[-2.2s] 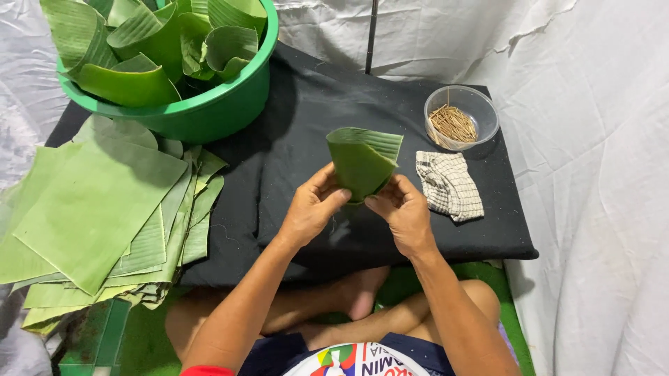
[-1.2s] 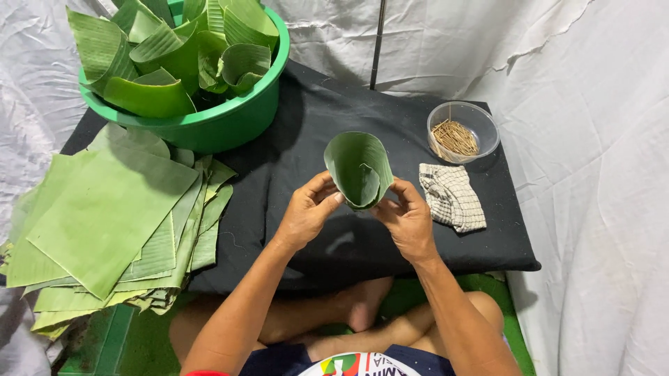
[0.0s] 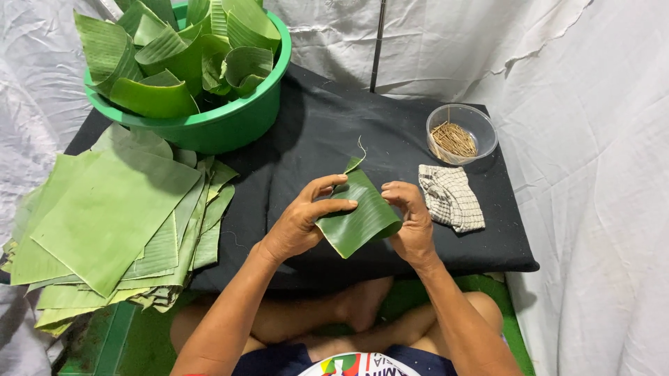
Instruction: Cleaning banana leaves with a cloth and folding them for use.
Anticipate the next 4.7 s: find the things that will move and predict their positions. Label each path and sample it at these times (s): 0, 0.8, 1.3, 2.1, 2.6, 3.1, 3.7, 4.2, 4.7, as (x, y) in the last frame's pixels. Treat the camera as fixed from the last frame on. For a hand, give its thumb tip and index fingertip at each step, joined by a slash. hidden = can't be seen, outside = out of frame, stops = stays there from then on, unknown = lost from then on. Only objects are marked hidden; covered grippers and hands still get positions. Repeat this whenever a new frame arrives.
folded banana leaf cone: (359, 214) (344, 173) (360, 171) (354, 165) (325, 150) (234, 42) (188, 15) (182, 21) (193, 36)
left hand: (341, 218)/(356, 203) (340, 208)/(333, 180) (352, 198)/(333, 165) (337, 194)/(329, 167) (317, 192)/(299, 159) (231, 103)/(205, 69) (181, 74)/(170, 46) (173, 76)/(167, 68) (197, 91)/(194, 88)
right hand: (371, 211)/(382, 194) (366, 205)/(376, 186) (375, 196)/(381, 176) (358, 200)/(368, 180) (336, 191)/(341, 168) (269, 101)/(267, 76) (236, 72)/(220, 48) (226, 82)/(217, 51) (232, 91)/(229, 63)

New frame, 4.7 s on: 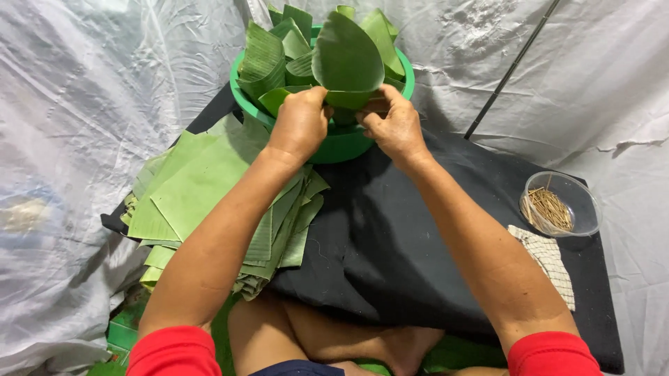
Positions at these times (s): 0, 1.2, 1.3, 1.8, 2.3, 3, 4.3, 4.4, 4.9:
folded banana leaf cone: (346, 65) (341, 93) stops
flat square banana leaf: (207, 190) (207, 190) (207, 190) (207, 190) (207, 190) (207, 190) (243, 192) (247, 196) (239, 191)
left hand: (328, 109)/(327, 106) (326, 122)/(329, 115) (326, 129)/(335, 110) (282, 174)/(281, 166) (234, 195)/(231, 183) (216, 182)/(190, 166) (200, 208)/(191, 178) (207, 206)/(188, 177) (197, 197)/(157, 173)
right hand: (359, 116)/(364, 92) (408, 174)/(412, 149) (426, 196)/(430, 174) (513, 250)/(526, 235) (341, 225)/(337, 214) (289, 183)/(310, 179) (284, 208)/(295, 190) (294, 211)/(296, 192) (329, 188)/(306, 205)

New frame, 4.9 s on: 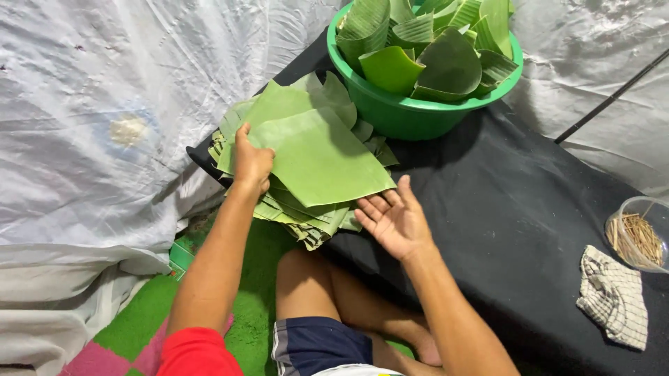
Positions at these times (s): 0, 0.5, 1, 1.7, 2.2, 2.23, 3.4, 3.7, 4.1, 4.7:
flat square banana leaf: (319, 156) (340, 161) (368, 181) (507, 245) stops
white checkered cloth: (613, 297) (613, 297) (613, 297) (613, 297) (608, 289) (611, 291) (490, 242) (540, 266) (536, 266) (557, 242)
left hand: (277, 153)/(245, 123) (277, 142)/(258, 125) (305, 179)/(312, 164) (441, 245)/(457, 229) (441, 251)/(451, 229) (442, 251)/(451, 228) (439, 271)/(443, 223) stops
right hand: (406, 171)/(377, 183) (378, 196)/(381, 184) (410, 204)/(417, 191) (557, 273)/(568, 262) (592, 292)/(601, 284) (600, 295)/(609, 287) (462, 246)/(473, 229) (514, 264)/(527, 248) (507, 259)/(519, 244) (530, 233)/(539, 219)

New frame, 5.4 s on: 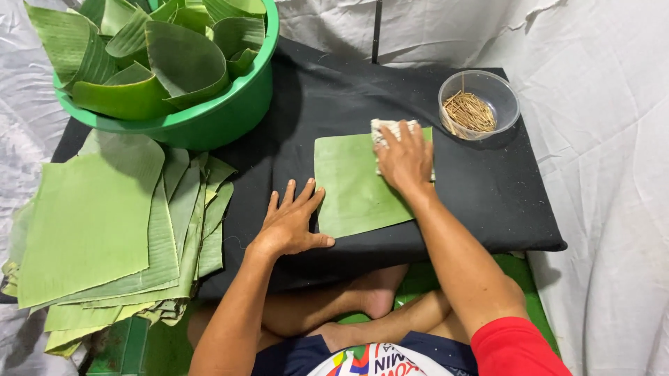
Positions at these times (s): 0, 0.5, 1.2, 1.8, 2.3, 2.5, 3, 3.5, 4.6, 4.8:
white checkered cloth: (400, 146) (389, 161) (377, 188) (386, 202) (381, 197) (415, 183) (373, 175) (353, 176) (345, 164) (350, 182)
left hand: (332, 245)/(319, 192) (330, 246)/(318, 192) (329, 243)/(318, 191) (321, 224)/(318, 190) (324, 230)/(319, 190) stops
right hand: (381, 148)/(384, 130) (369, 164)/(374, 145) (358, 189)/(362, 171) (369, 207)/(374, 188) (365, 200)/(368, 181) (396, 186)/(405, 168) (356, 178)/(358, 159) (335, 181)/(333, 163) (329, 167)/(333, 147) (334, 182)/(337, 162)

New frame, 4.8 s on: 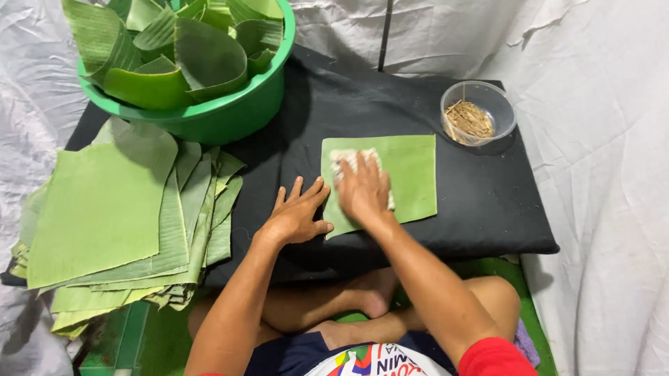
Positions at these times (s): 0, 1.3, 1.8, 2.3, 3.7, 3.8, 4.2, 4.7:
white checkered cloth: (359, 178) (470, 189) (482, 190) (482, 190) (468, 183) (479, 178) (360, 185) (433, 177)
left hand: (330, 226)/(325, 187) (329, 205)/(326, 189) (335, 170)/(338, 135) (342, 164)/(341, 135) (332, 222)/(333, 209) (327, 213)/(329, 199) (325, 214)/(321, 185) (328, 214)/(321, 184)
right hand: (340, 179)/(344, 160) (448, 185)/(449, 168) (405, 164)/(400, 131) (409, 157)/(404, 140) (460, 187)/(463, 174) (472, 181)/(476, 172) (351, 191)/(353, 179) (418, 183)/(421, 168)

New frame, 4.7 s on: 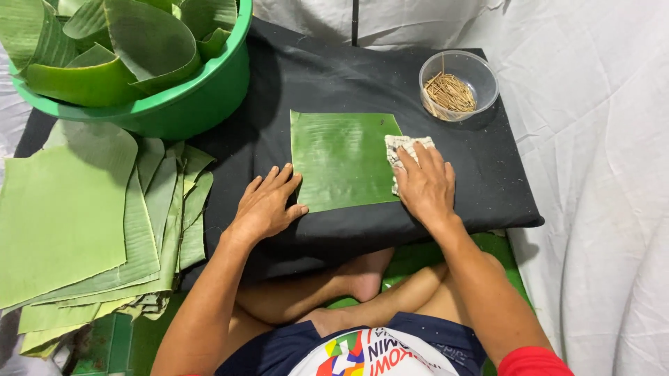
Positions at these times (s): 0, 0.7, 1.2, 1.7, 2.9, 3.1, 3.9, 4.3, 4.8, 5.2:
white checkered cloth: (413, 162) (351, 150) (337, 154) (391, 131) (314, 139) (332, 135) (374, 152) (351, 173) (434, 166) (466, 171)
right hand: (399, 168)/(401, 152) (343, 153)/(338, 140) (326, 152)/(323, 145) (380, 130)/(384, 117) (310, 141)/(307, 128) (324, 137)/(326, 121) (362, 155)/(366, 142) (342, 175)/(341, 162) (421, 171)/(423, 157) (429, 173)/(433, 158)

